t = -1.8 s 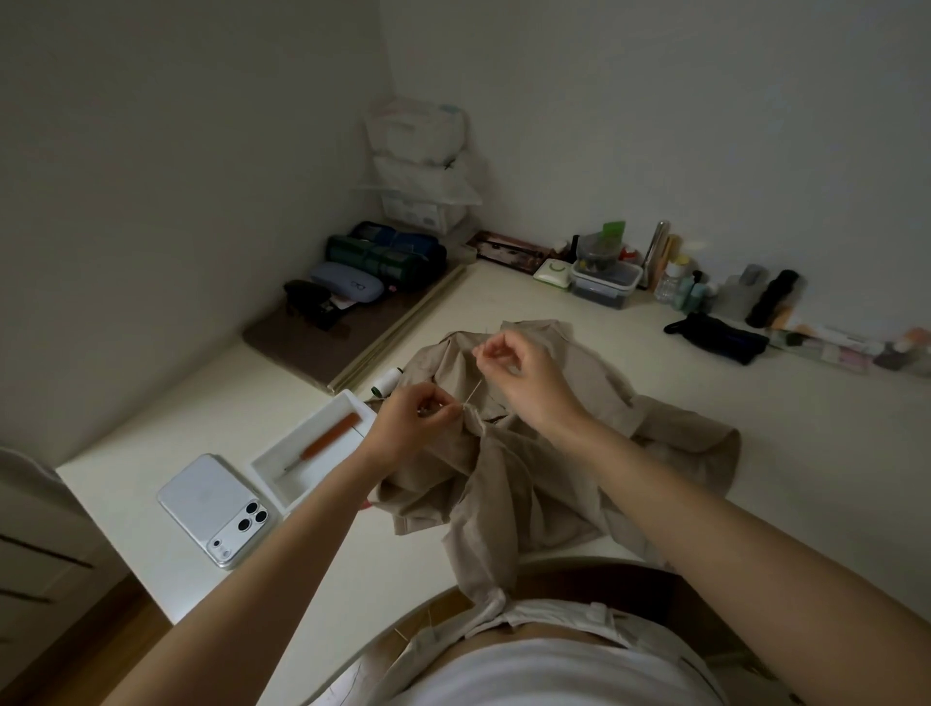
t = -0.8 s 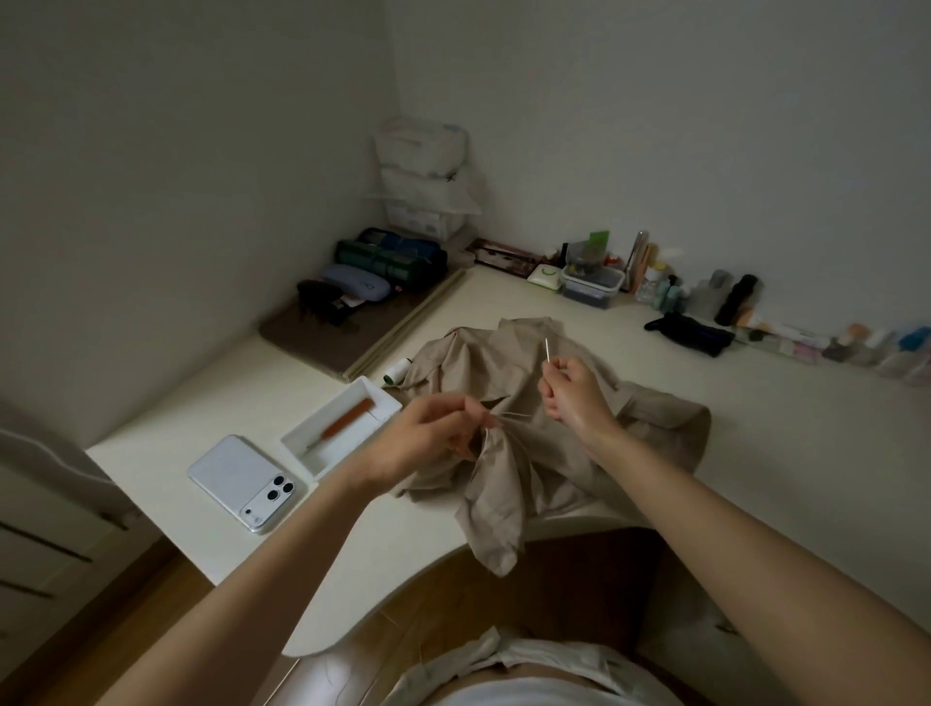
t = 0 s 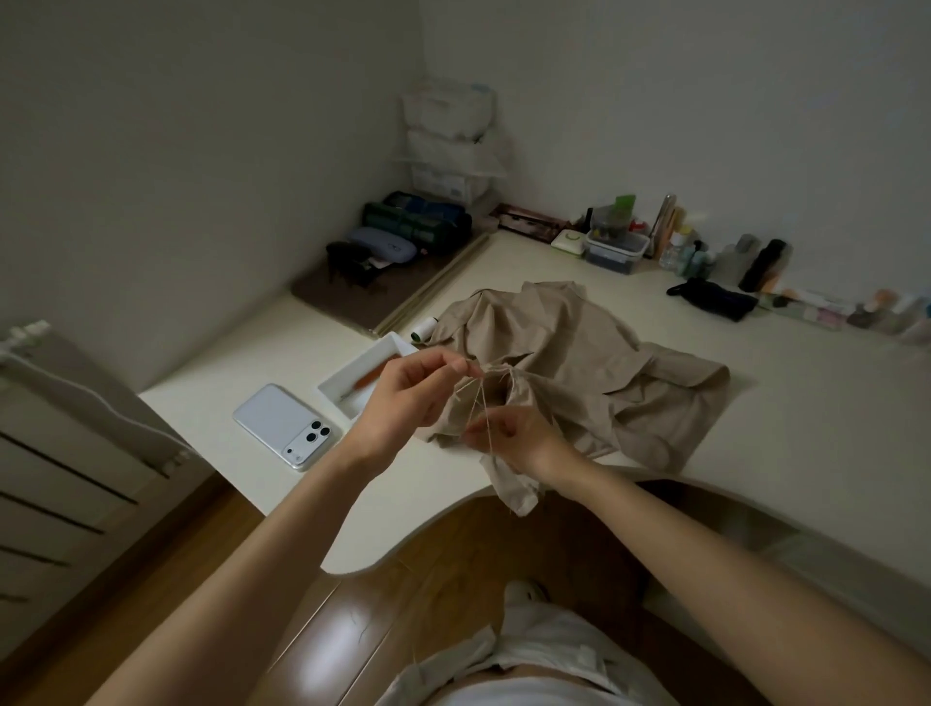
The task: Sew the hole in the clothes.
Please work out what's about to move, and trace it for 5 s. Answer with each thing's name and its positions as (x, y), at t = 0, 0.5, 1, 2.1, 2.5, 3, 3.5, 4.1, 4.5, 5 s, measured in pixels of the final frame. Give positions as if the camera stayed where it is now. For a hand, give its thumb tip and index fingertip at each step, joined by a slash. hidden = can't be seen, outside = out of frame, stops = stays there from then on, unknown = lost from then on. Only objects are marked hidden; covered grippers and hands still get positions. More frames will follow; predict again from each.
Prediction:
beige shirt: (567, 378) (567, 378) (567, 378) (551, 376) (545, 376) (550, 372) (558, 361) (566, 342) (573, 342) (568, 354)
sewing needle with white thread: (484, 422) (500, 414) (477, 454) (516, 395) (541, 359) (548, 338) (547, 340) (520, 346) (523, 342) (530, 339)
left hand: (469, 359)/(483, 379) (469, 430)/(486, 448) (426, 419)/(449, 433) (455, 462)/(461, 473) (445, 481)/(451, 492) (484, 369)/(483, 357) (503, 354)/(506, 367) (507, 333)/(511, 346) (500, 327)/(507, 339) (506, 342)/(510, 351)
right hand: (469, 432)/(463, 435) (477, 419)/(466, 437) (469, 440)/(462, 458) (505, 397)/(511, 408) (538, 354)/(538, 368) (531, 343)/(533, 359) (542, 339)/(544, 346) (513, 348)/(514, 365) (517, 347)/(524, 337) (528, 345)/(530, 350)

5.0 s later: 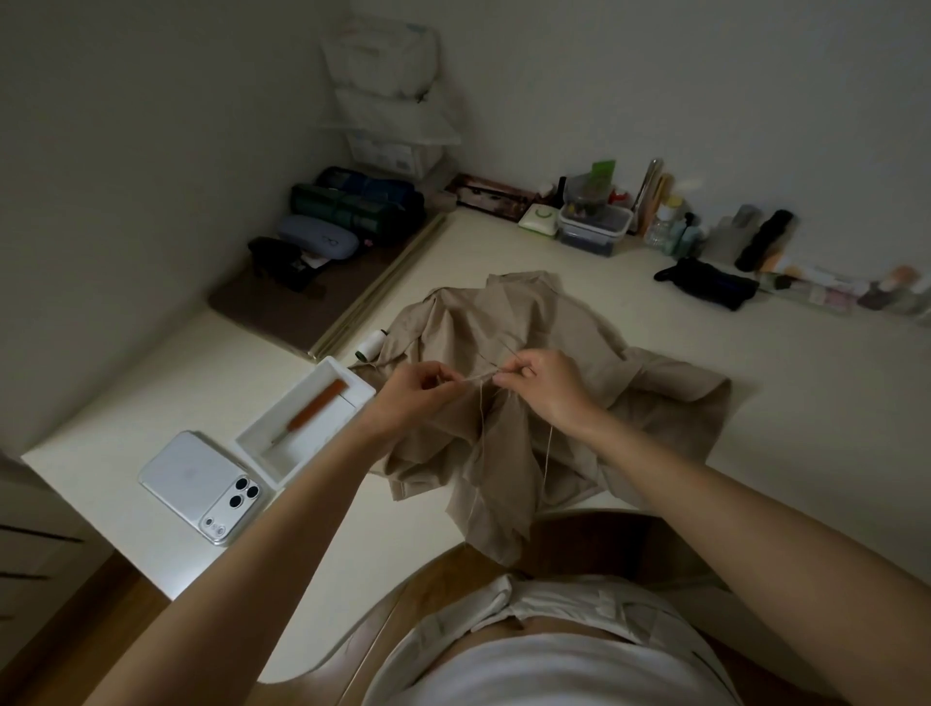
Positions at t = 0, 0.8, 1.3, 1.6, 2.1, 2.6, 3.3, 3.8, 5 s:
sewing needle with white thread: (493, 367) (486, 384) (478, 385) (477, 382) (467, 375) (460, 374) (464, 341) (477, 351) (568, 307)
left hand: (462, 378)/(468, 389) (457, 370)/(458, 379) (462, 377)/(460, 381) (469, 381)/(468, 384) (454, 360)/(459, 365) (454, 352)/(459, 357) (460, 357)/(474, 369) (481, 375)/(478, 390) (443, 325)/(457, 338)
right hand: (490, 376)/(494, 380) (497, 377)/(484, 391) (489, 380)/(479, 391) (481, 372)/(479, 389) (476, 384)/(460, 384) (454, 375)/(443, 385) (465, 370)/(471, 359) (468, 395)/(458, 377) (572, 306)/(567, 318)

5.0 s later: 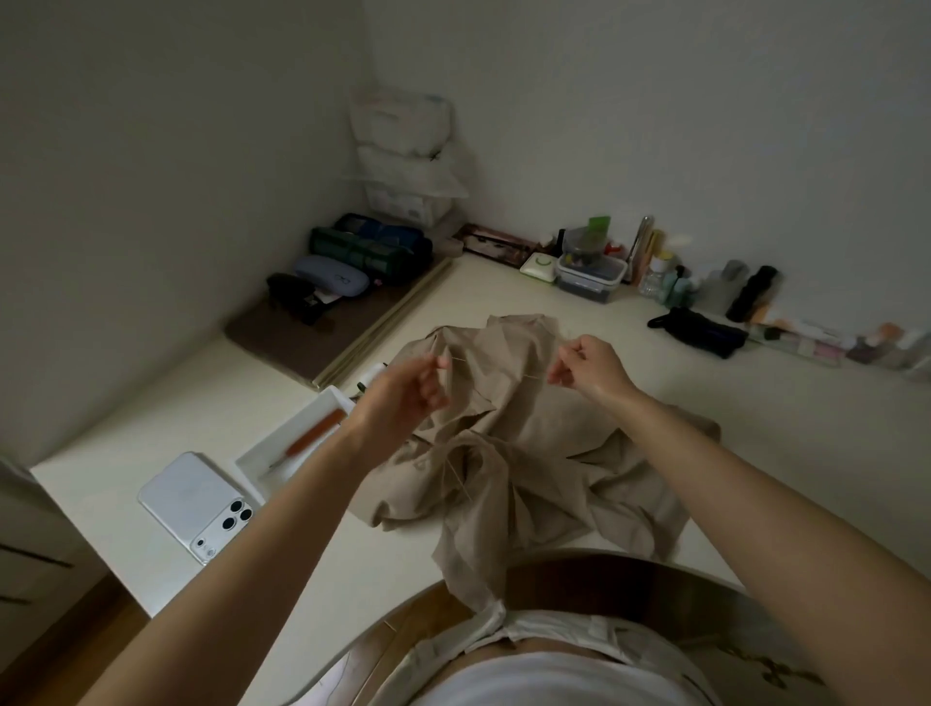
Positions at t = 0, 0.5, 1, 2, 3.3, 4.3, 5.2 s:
sewing needle with white thread: (559, 346) (485, 378) (460, 411) (513, 411) (548, 419) (505, 357) (449, 400)
left hand: (438, 357)/(450, 369) (426, 337)/(448, 346) (409, 361)/(426, 362) (479, 501)/(463, 498) (430, 444)/(449, 418) (475, 400)/(485, 418) (454, 323)/(480, 328)
right hand: (563, 346)/(556, 357) (475, 384)/(471, 385) (436, 422)/(436, 425) (480, 425)/(477, 439) (517, 424)/(513, 435) (496, 354)/(495, 357) (436, 402)/(438, 403)

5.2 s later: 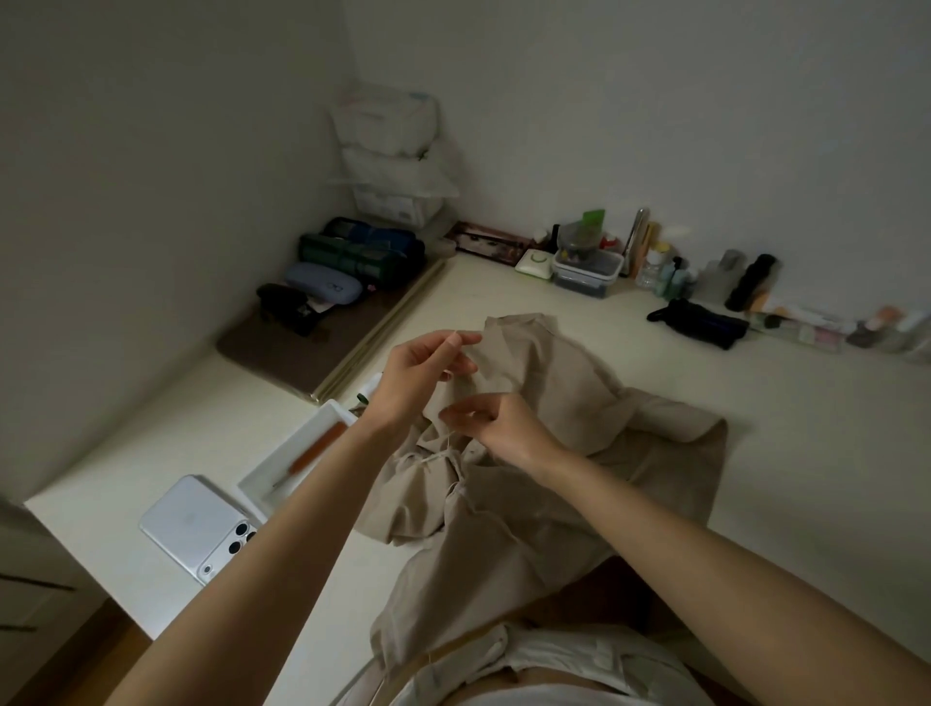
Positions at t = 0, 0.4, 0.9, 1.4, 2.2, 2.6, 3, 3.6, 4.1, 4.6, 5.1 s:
sewing needle with white thread: (454, 413) (476, 393) (511, 376) (518, 376) (466, 418) (461, 418) (457, 409) (456, 401) (461, 399) (444, 389) (441, 376)
left hand: (456, 336)/(482, 340) (435, 367)/(468, 405) (458, 423)/(452, 441) (451, 412)/(450, 420) (432, 412)/(440, 423) (437, 410)/(444, 422) (446, 410)/(452, 419) (448, 399)/(460, 411) (447, 393)/(458, 408) (435, 389)/(449, 403) (439, 391)/(447, 405)
right hand: (441, 417)/(443, 416) (468, 396)/(465, 402) (505, 371)/(505, 371) (529, 380)/(507, 375) (467, 409)/(459, 417) (464, 411)/(455, 416) (456, 407)/(449, 414) (456, 403)/(453, 397) (463, 398)/(455, 400) (447, 404)/(439, 376) (444, 369)/(433, 374)

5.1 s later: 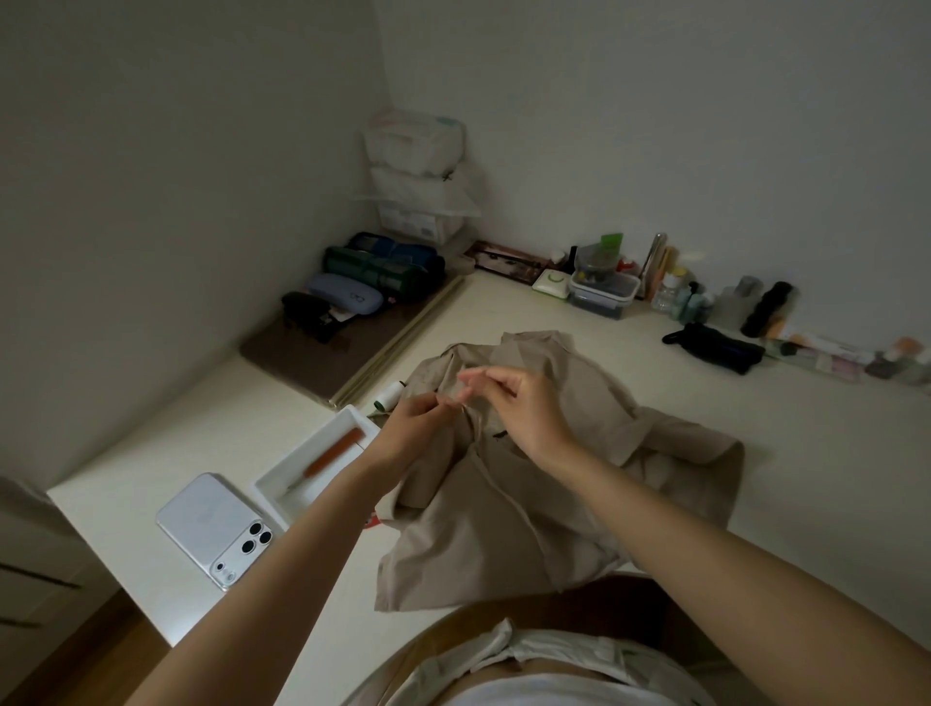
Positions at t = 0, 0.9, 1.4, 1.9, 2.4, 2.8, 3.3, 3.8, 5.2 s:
beige shirt: (531, 473) (530, 488) (529, 475) (532, 485) (532, 477) (537, 483) (535, 469) (542, 467) (552, 478)
sewing needle with white thread: (463, 383) (472, 433) (532, 482) (485, 446) (542, 480) (485, 430) (523, 458) (565, 488) (518, 429)
left hand: (459, 399)/(466, 413) (452, 413)/(459, 424) (436, 408)/(443, 420) (451, 408)/(460, 423) (435, 404)/(443, 416) (449, 407)/(458, 420) (436, 400)/(444, 409) (447, 388)/(454, 399) (475, 421)/(475, 429)
right hand: (466, 377)/(455, 381) (467, 433)/(475, 430) (532, 485)/(543, 506) (479, 448)/(480, 449) (540, 484)/(556, 503) (479, 430)/(483, 422) (520, 466)/(522, 478) (565, 508)/(571, 517) (516, 423)/(518, 421)

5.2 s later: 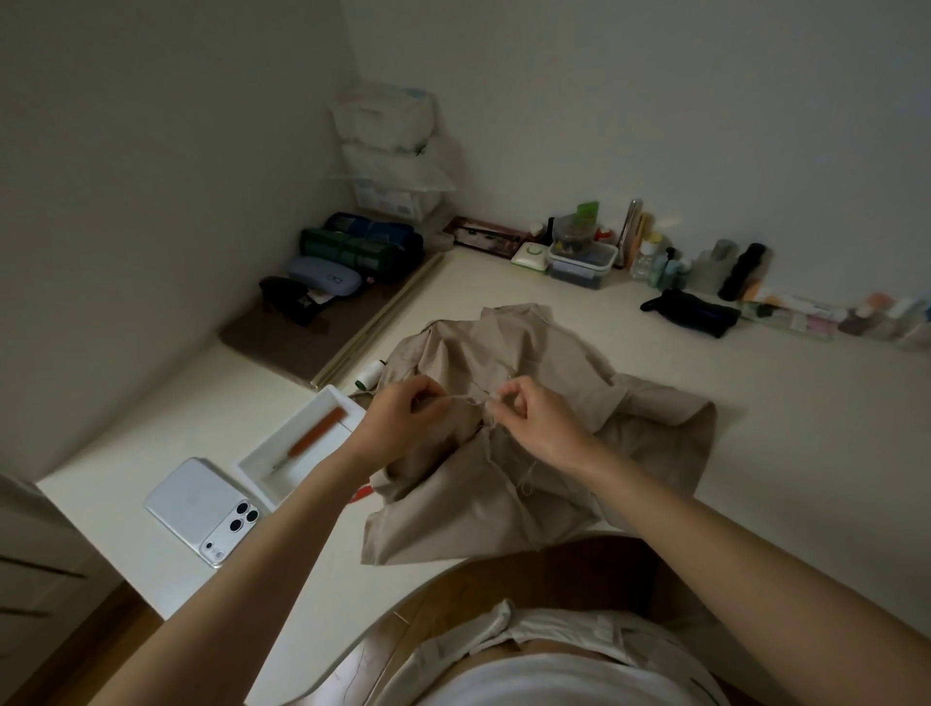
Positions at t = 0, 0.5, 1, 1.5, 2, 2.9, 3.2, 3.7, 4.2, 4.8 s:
beige shirt: (524, 444) (527, 444) (527, 445) (523, 445) (525, 443) (526, 446) (527, 450) (504, 441) stops
sewing needle with white thread: (490, 399) (481, 407) (465, 403) (459, 387) (454, 359) (464, 396) (500, 376) (491, 310) (520, 341) (446, 378)
left hand: (447, 393)/(448, 401) (444, 389)/(445, 393) (451, 396)/(448, 400) (451, 390)/(453, 392) (462, 388)/(467, 390) (473, 408)/(478, 416) (455, 432)/(459, 440) (476, 401)/(499, 412) (394, 294)/(412, 297) (399, 309)/(408, 313)
right hand: (487, 393)/(491, 392) (482, 406)/(478, 415) (465, 402)/(467, 415) (458, 390)/(456, 401) (472, 385)/(471, 383) (468, 388)/(457, 394) (506, 362)/(491, 377) (492, 319)/(474, 329) (507, 351)/(502, 359) (439, 382)/(433, 394)

